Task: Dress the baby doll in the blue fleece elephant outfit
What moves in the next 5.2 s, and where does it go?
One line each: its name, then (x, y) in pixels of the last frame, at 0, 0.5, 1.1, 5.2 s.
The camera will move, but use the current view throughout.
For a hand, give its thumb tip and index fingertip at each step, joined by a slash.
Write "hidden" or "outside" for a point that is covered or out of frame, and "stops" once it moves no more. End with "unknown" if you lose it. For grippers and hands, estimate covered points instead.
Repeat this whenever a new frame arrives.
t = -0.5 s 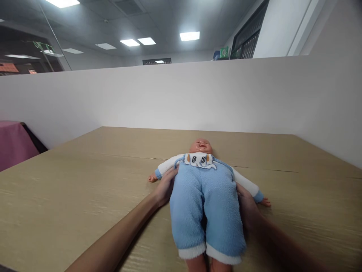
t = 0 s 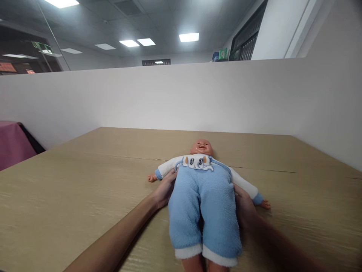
left hand: (183, 171)/(187, 168) (178, 167)/(182, 166) (177, 170)/(175, 174) unknown

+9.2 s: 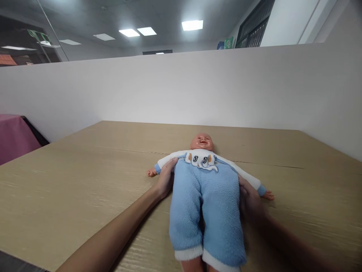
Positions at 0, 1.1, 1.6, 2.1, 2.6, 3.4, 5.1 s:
left hand: (178, 158)/(184, 160) (177, 160)/(178, 157) (178, 163)/(179, 161) (172, 166)/(176, 160) (172, 156)/(172, 158) (176, 154)/(175, 154) (186, 153)/(183, 156)
right hand: (234, 179)/(227, 177) (176, 158)/(171, 155) (177, 152)/(172, 148) (188, 150)/(182, 147) (182, 160)/(188, 159) (184, 159)/(190, 158) (193, 155)/(199, 156)

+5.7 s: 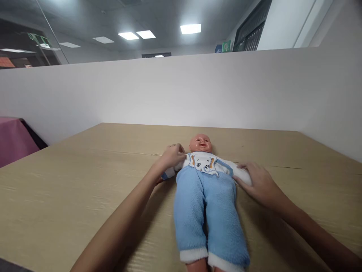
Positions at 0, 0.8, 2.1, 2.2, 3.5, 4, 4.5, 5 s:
left hand: (187, 155)/(186, 152) (228, 166)/(229, 164) (223, 162)/(218, 163) (218, 159)/(216, 164) (216, 154)/(212, 155) (214, 152)/(210, 154) (212, 157)/(210, 153) (214, 157)/(210, 154)
right hand: (234, 177)/(237, 169) (252, 178)/(258, 168) (226, 173)/(224, 174) (227, 173)/(224, 174) unknown

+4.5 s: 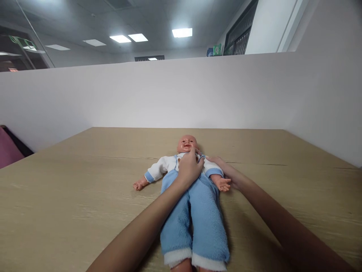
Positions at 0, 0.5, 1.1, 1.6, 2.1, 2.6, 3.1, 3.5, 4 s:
left hand: (202, 158)/(200, 155) (204, 158)/(200, 156) (204, 156)/(199, 155) (177, 159)/(176, 158) (168, 171)/(167, 178) (167, 168)/(166, 172) (165, 166)/(164, 165) (218, 170)/(216, 159) (219, 177)/(220, 163)
right hand: (207, 156)/(206, 159) (229, 185)/(224, 170) (236, 181)/(230, 165) (216, 181)/(212, 180) (216, 176)/(216, 180) (214, 175)/(211, 171) (228, 178)/(226, 163) (235, 184)/(234, 171) (229, 183)/(234, 161)

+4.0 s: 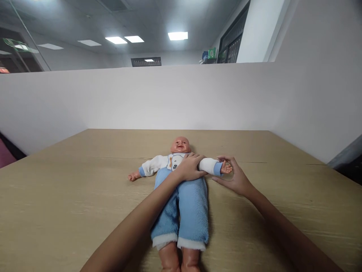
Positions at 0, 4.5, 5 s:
right hand: (214, 178)/(219, 160) (198, 186)/(194, 177) (197, 186)/(193, 174)

